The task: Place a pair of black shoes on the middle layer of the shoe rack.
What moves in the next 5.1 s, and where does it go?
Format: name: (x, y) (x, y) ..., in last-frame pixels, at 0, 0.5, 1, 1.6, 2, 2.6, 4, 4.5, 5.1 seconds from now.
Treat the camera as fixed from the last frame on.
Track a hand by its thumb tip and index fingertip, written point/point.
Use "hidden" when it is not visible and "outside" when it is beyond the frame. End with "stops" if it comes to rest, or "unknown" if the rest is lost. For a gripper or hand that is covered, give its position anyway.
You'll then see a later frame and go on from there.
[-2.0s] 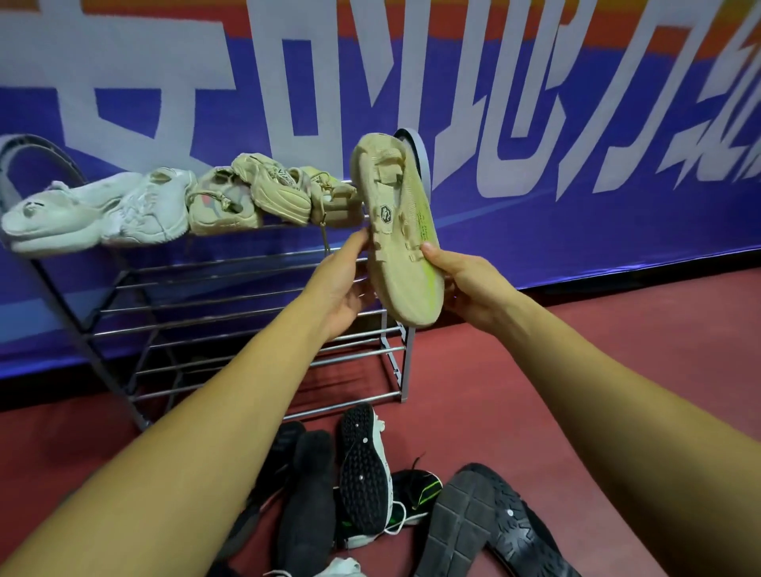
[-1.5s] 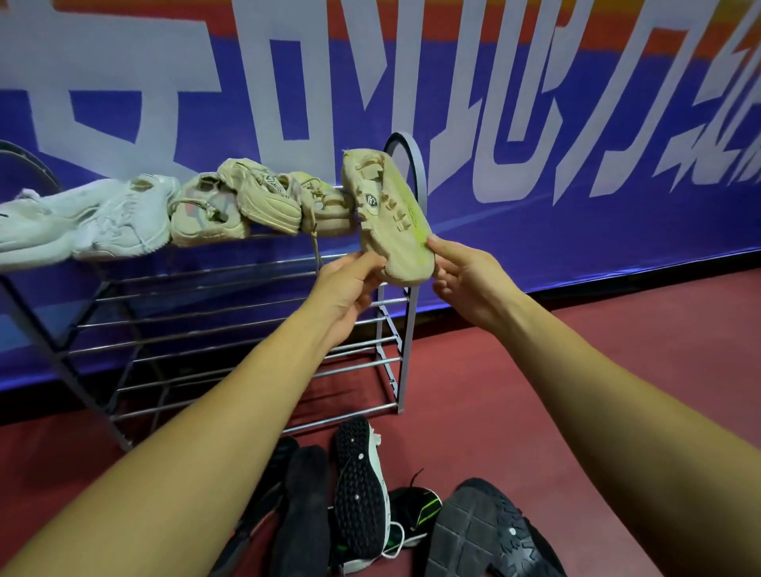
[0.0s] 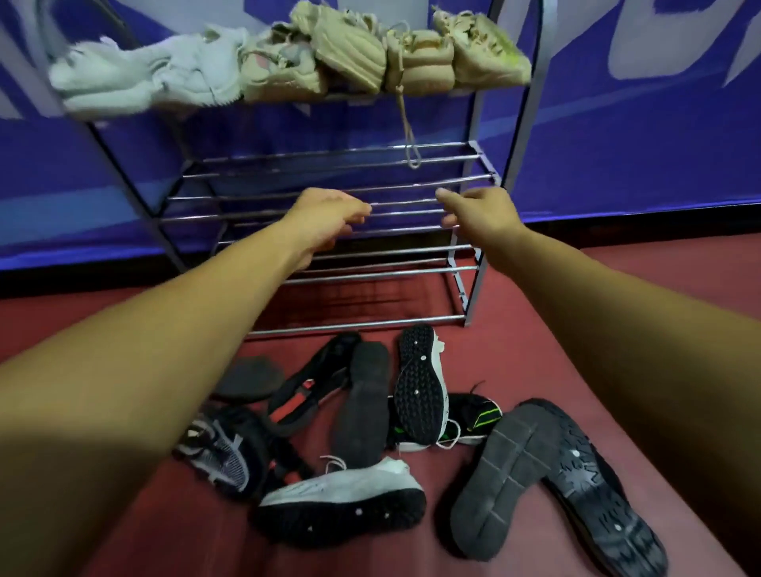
black shoe with red heel tab: (312, 383) (312, 383) (312, 383) (313, 386) (284, 383) (224, 307) (172, 187) (174, 216) (174, 216)
left hand: (370, 204)/(369, 210) (283, 299)/(275, 303) (284, 369)/(278, 370) (281, 407)/(275, 404) unknown
right hand: (438, 189)/(443, 213) (331, 298)/(351, 306) (312, 374)/(324, 377) (308, 395)/(325, 376) (297, 393)/(305, 380) (244, 339)/(251, 308) (179, 209)/(200, 208) (226, 299)/(227, 297) (283, 394)/(291, 396)

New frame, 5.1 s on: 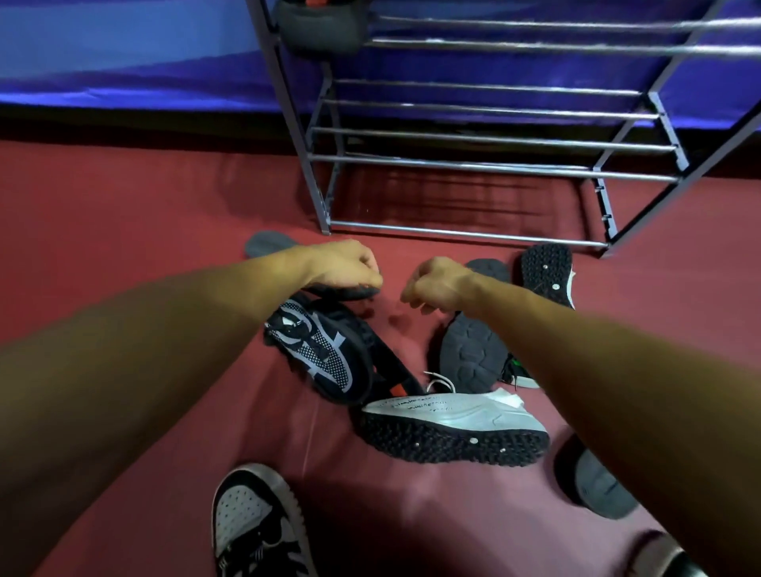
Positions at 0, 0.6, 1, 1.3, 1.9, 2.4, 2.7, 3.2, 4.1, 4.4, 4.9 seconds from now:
black shoe with red heel tab: (380, 357) (385, 362) (399, 362) (435, 350) (488, 288) (457, 215) (466, 148) (468, 29) outside outside (422, 5)
left hand: (379, 286)/(374, 287) (365, 335)/(370, 325) (357, 322)/(368, 311) (385, 317)/(388, 287) (407, 259)/(389, 201) (419, 230)/(416, 227) (412, 202)/(420, 196) (438, 102)/(437, 104) (401, 37)/(395, 46) (397, 34)/(397, 54) (411, 200)/(402, 209)
right hand: (402, 299)/(407, 303) (384, 371)/(389, 354) (407, 349)/(403, 350) (449, 325)/(452, 330) (530, 273)/(531, 284) (512, 133)/(506, 137) (515, 66)/(535, 8) (472, 113)/(475, 146) (435, 30)/(439, 56) (444, 39)/(439, 69) (467, 195)/(467, 206)

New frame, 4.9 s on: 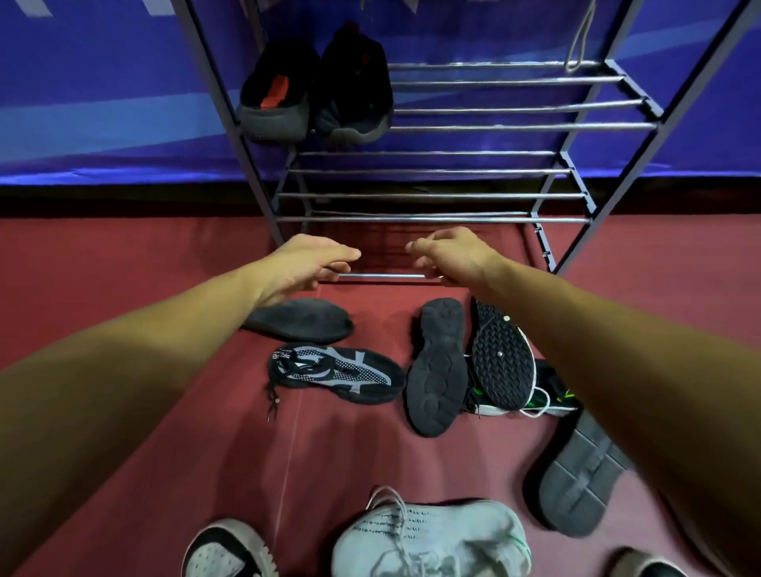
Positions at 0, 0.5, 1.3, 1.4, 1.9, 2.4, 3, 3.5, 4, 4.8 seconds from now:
black and white mesh shoe: (337, 372) (337, 372) (337, 364) (338, 369) (340, 349) (402, 346) (450, 286) (457, 204) (458, 155) (446, 102)
left hand: (361, 251)/(356, 259) (349, 301)/(340, 306) (290, 377)/(289, 366) (293, 375)/(292, 366) (328, 326)/(329, 329) (367, 310)/(372, 308) (387, 202)/(384, 236) (430, 170)/(450, 202) (437, 122)/(447, 146) (435, 166)/(435, 151)
right hand: (407, 244)/(410, 254) (374, 283)/(378, 290) (354, 357)/(362, 356) (359, 361)/(367, 361) (347, 354)/(365, 363) (405, 344)/(414, 339) (430, 270)/(449, 259) (431, 182)/(443, 178) (472, 190)/(461, 211) (459, 144)/(467, 145)

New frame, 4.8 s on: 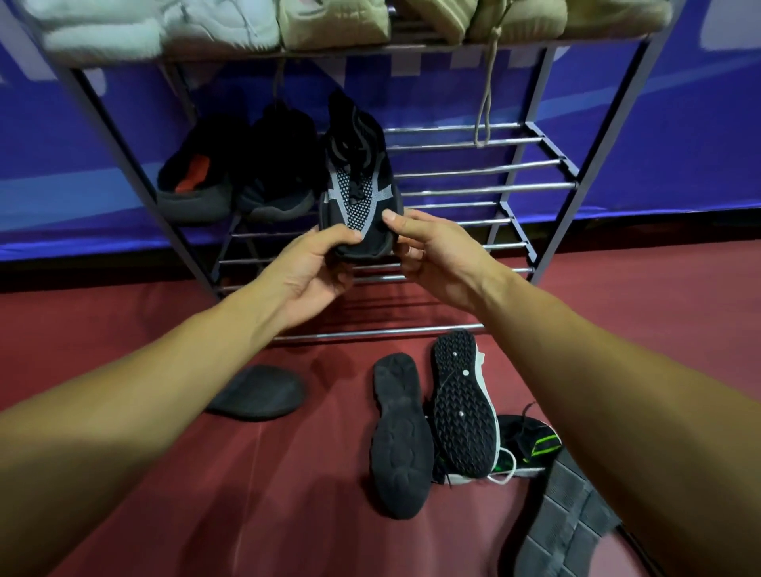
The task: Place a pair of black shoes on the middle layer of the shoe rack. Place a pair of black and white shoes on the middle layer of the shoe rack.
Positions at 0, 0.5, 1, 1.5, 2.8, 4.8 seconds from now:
black and white mesh shoe: (358, 184) (355, 160) (361, 161) (376, 150) stops
black and white mesh shoe: (401, 434) (401, 434) (401, 434) (401, 434) (375, 436) (379, 222)
left hand: (362, 239)/(362, 223) (359, 199)/(357, 207) (348, 197)/(353, 210) (376, 307)/(374, 318) (383, 441)/(379, 431) (436, 294)/(449, 286)
right hand: (383, 218)/(388, 219) (379, 199)/(384, 208) (394, 196)/(387, 220) (414, 289)/(418, 301) (401, 424)/(387, 421) (489, 229)/(467, 250)

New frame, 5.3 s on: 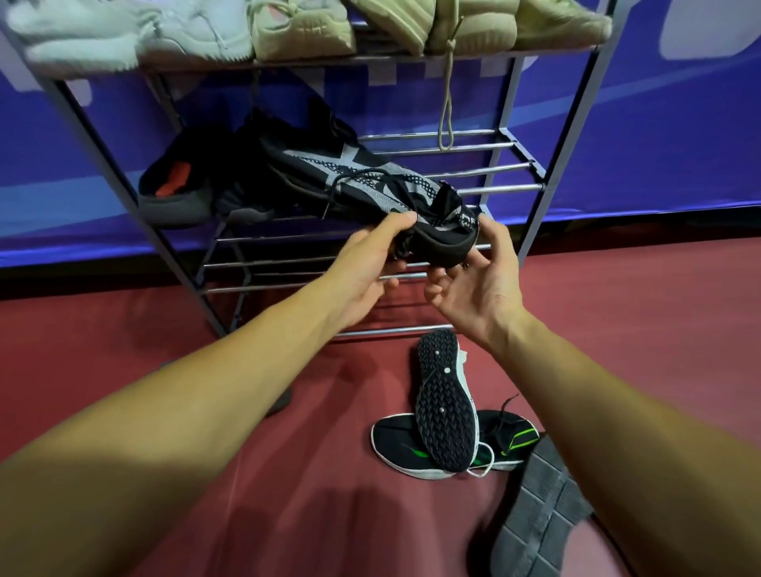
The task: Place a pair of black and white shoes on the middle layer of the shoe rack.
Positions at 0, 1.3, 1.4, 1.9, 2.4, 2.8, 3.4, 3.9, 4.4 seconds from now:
black and white mesh shoe: (371, 194) (394, 164) stops
white sneaker with black sole: (445, 401) (445, 401) (445, 401) (445, 401) (445, 401) (446, 393) (449, 391) (460, 334) (538, 178)
left hand: (417, 219)/(418, 234) (403, 180)/(400, 197) (402, 178)/(400, 195) (405, 239)/(405, 253) (426, 321)/(421, 329) (429, 383)/(417, 386) (432, 382)/(426, 387) (437, 347)/(432, 336) (483, 234)/(471, 204)
right hand: (471, 220)/(440, 241) (425, 179)/(421, 199) (427, 176)/(419, 197) (438, 246)/(432, 260) (451, 305)/(447, 316) (448, 371)/(456, 378) (456, 384)/(471, 389) (467, 322)/(466, 325) (539, 194)/(531, 189)

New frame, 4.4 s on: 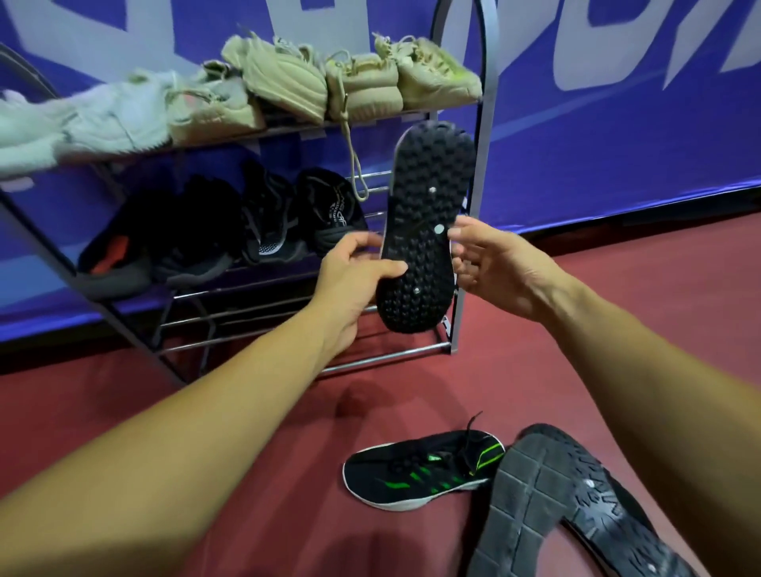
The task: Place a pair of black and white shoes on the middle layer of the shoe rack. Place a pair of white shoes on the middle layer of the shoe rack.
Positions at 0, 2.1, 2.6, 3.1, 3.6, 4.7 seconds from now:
white sneaker with black sole: (424, 226) (468, 254) (414, 217) (404, 212) (395, 201) hidden
left hand: (404, 272)/(390, 246) (403, 254)/(397, 268) (411, 233)/(406, 240) (409, 230)/(405, 238) (396, 220)/(396, 227) (331, 576)/(328, 576)
right hand: (445, 232)/(440, 227) (468, 236)/(461, 260) (450, 211)/(430, 243) (430, 225)/(433, 237) (422, 198)/(417, 224) (368, 529)/(370, 537)

